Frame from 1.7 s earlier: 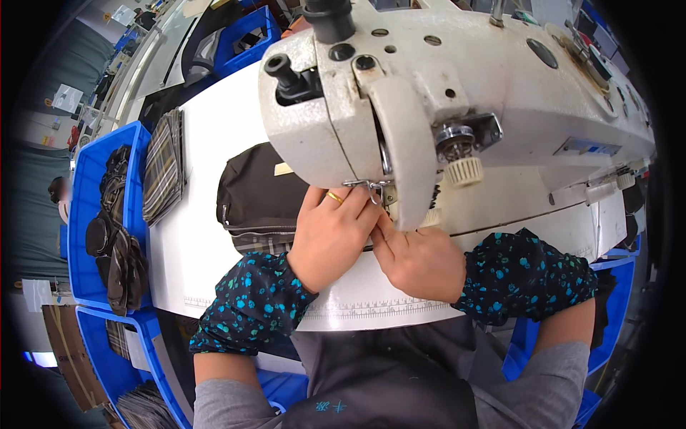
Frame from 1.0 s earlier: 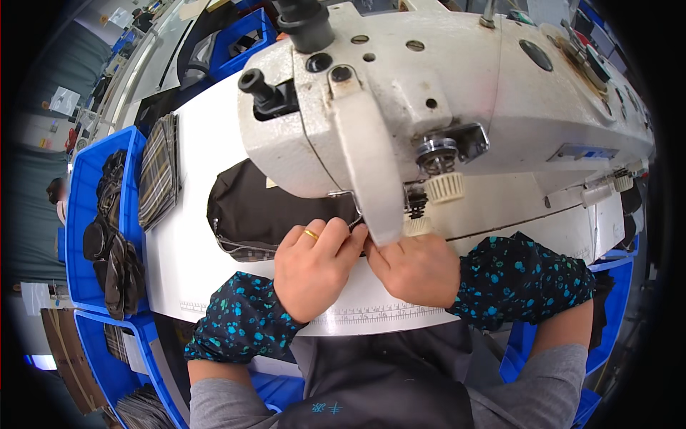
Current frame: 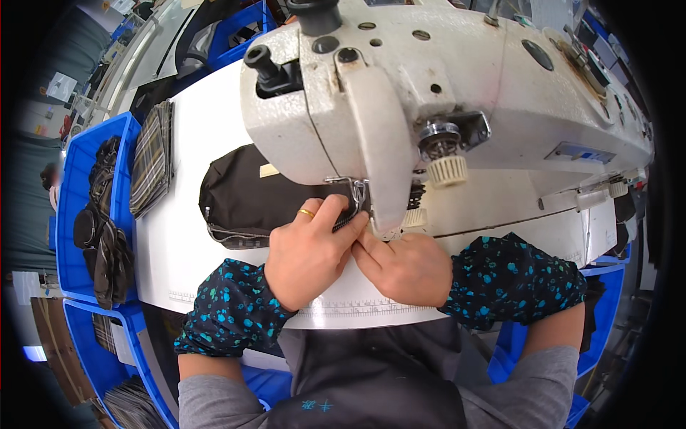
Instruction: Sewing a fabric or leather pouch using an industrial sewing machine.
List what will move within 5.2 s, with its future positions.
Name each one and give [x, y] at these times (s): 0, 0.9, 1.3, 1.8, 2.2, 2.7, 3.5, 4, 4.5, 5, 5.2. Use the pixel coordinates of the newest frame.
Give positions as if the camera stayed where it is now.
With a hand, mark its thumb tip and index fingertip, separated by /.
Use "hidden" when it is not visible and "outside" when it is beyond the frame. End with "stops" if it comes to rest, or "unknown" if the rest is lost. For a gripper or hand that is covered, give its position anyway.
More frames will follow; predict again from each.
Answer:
dark zippered pouch with cream label: [270, 201] [242, 206] [254, 205] [290, 263] [296, 282] [307, 293] [308, 275] [294, 211] [299, 214] [281, 213] [272, 207]
left hand: [348, 242]/[362, 217] [342, 216]/[344, 205] [347, 217]/[347, 209] [327, 207]/[326, 197] [326, 222]/[357, 196] [333, 225]/[360, 197] [307, 237]/[303, 217] [345, 259]/[362, 232] [335, 269]/[358, 246] [345, 248]/[364, 226] [345, 237]/[358, 217]
right hand: [371, 264]/[363, 244] [371, 241]/[358, 220] [377, 240]/[365, 220] [379, 235]/[362, 213] [378, 247]/[358, 229] [382, 243]/[366, 223] [375, 230]/[370, 225] [369, 278]/[369, 270] [374, 301]/[371, 285] [380, 280]/[378, 261] [379, 273]/[377, 251]

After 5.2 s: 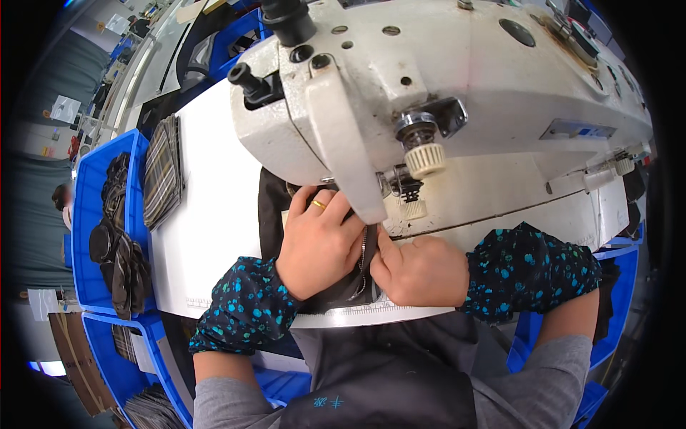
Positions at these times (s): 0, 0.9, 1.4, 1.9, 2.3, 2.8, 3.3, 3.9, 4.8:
dark zippered pouch with cream label: [281, 209] [276, 201] [322, 232] [288, 177] [308, 190] [311, 192] [312, 196] [309, 189] [287, 179]
left hand: [355, 234]/[366, 213] [354, 214]/[366, 197] [333, 209]/[325, 196] [330, 217]/[342, 218] [352, 227]/[360, 214] [349, 235]/[367, 220] [353, 260]/[370, 237] [357, 242]/[373, 221] [348, 221]/[368, 194]
right hand: [390, 268]/[387, 246] [385, 253]/[380, 234] [379, 226]/[380, 215] [392, 244]/[394, 242] [393, 236]/[390, 230] [395, 237]/[398, 235] [393, 281]/[383, 261] [388, 264]/[373, 241] [382, 244]/[365, 221]

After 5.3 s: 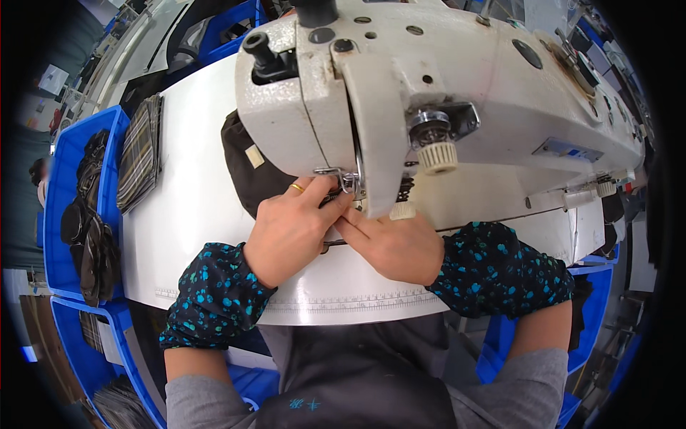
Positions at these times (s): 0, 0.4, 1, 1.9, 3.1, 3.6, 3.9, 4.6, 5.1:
dark zippered pouch with cream label: [270, 177] [261, 191] [255, 181] [263, 196] [262, 194] [262, 187] [251, 188] [258, 190] [251, 183]
left hand: [323, 223]/[344, 193] [334, 224]/[344, 193] [319, 227]/[341, 197] [319, 243]/[341, 211] [336, 221]/[349, 188] [325, 220]/[333, 205] [326, 222]/[335, 206] [344, 221]/[353, 198] [328, 218]/[337, 201]
right hand: [358, 238]/[346, 216] [366, 234]/[354, 214] [356, 248]/[341, 230] [354, 243]/[346, 223] [364, 240]/[351, 219] [369, 236]/[354, 215] [366, 238]/[354, 217] [369, 250]/[358, 221] [367, 245]/[358, 226]

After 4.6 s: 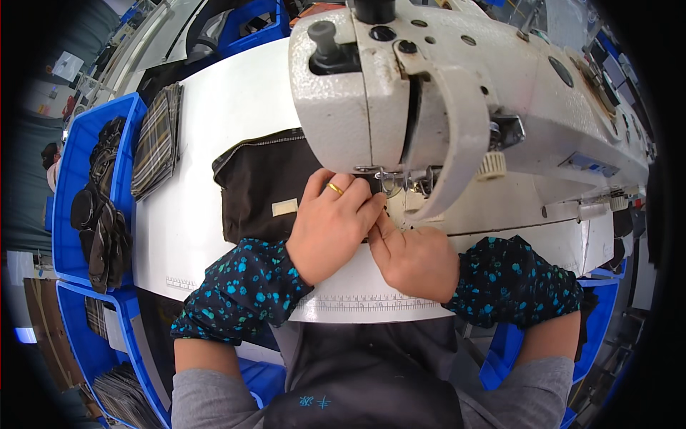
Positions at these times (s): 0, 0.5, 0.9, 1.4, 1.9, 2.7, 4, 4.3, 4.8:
dark zippered pouch with cream label: [281, 184] [274, 176] [280, 184] [281, 186] [270, 184] [268, 179] [312, 271] [308, 279] [313, 253]
left hand: [366, 219]/[376, 198] [350, 216]/[360, 199] [356, 226]/[368, 205] [359, 230]/[370, 207] [348, 211]/[367, 200] [348, 202]/[362, 186] [356, 217]/[360, 192] [348, 220]/[365, 191] [360, 242]/[363, 220]
right hand: [389, 249]/[380, 220] [387, 245]/[379, 225] [385, 248]/[377, 226] [383, 259]/[375, 235] [378, 247]/[368, 221] [377, 267]/[367, 245] [363, 279]/[356, 256] [365, 273]/[358, 248] [379, 284]/[369, 258]

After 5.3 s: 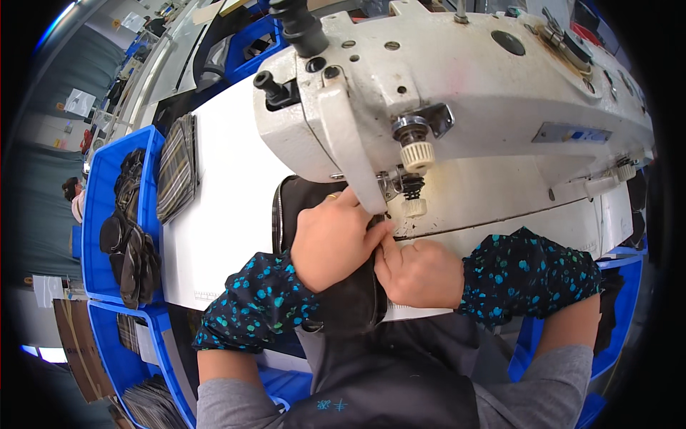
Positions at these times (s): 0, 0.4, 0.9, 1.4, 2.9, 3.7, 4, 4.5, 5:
dark zippered pouch with cream label: [330, 255] [321, 256] [316, 262] [316, 261] [304, 178] [318, 188] [313, 176] [287, 168] [401, 263]
left hand: [382, 224]/[371, 205] [285, 262]/[255, 228] [361, 331]/[358, 312] [355, 328]/[361, 320] [361, 207]/[356, 184] [353, 243]/[375, 218] [355, 225]/[370, 202] [343, 192]/[355, 178] [389, 307]/[414, 292]
right hand: [394, 268]/[386, 245] [389, 330]/[392, 321] [383, 326]/[380, 326] [388, 331]/[383, 323] [391, 242]/[392, 233] [400, 241]/[384, 225] [400, 225]/[388, 208] [404, 215]/[408, 216] [364, 245]/[362, 205]

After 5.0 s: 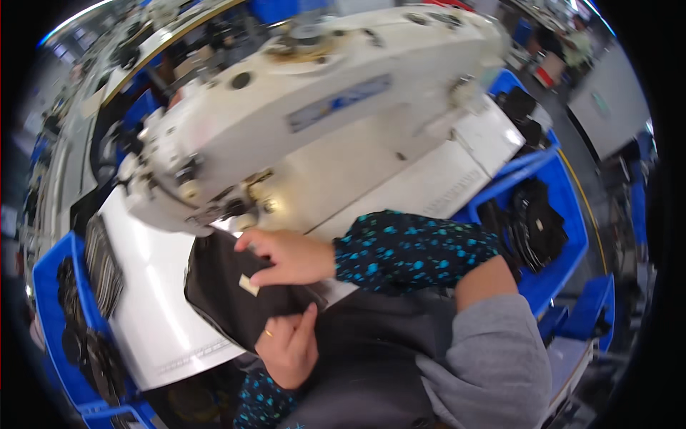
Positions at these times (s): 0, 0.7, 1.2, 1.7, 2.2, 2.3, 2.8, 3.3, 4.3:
dark zippered pouch with cream label: [247, 287] [533, 242] [538, 217] hidden hidden hidden hidden hidden hidden
plaid fabric panel: [103, 266] [103, 266] [103, 266] [108, 253] [131, 268] [169, 279] [194, 296] [227, 287] [211, 309]
dark zippered pouch piece with plaid lining: [104, 365] [104, 365] [104, 365] [104, 365] [104, 365] [104, 365] [104, 365] [103, 363] [215, 394]
left hand: [304, 325]/[314, 305] [260, 322]/[261, 313] [129, 298]/[126, 291] [118, 271]/[115, 271] [154, 274]/[155, 281] [200, 287]/[200, 290] [223, 304]/[224, 303] [105, 343]/[92, 346] outside/[153, 418]
right hand: [254, 282]/[242, 250] [534, 249]/[530, 226] [501, 245]/[499, 239] [477, 207]/[476, 194] [329, 293]/[318, 290] [297, 322]/[279, 318] [266, 351]/[244, 326] [281, 300]/[261, 276] [303, 384]/[272, 358]

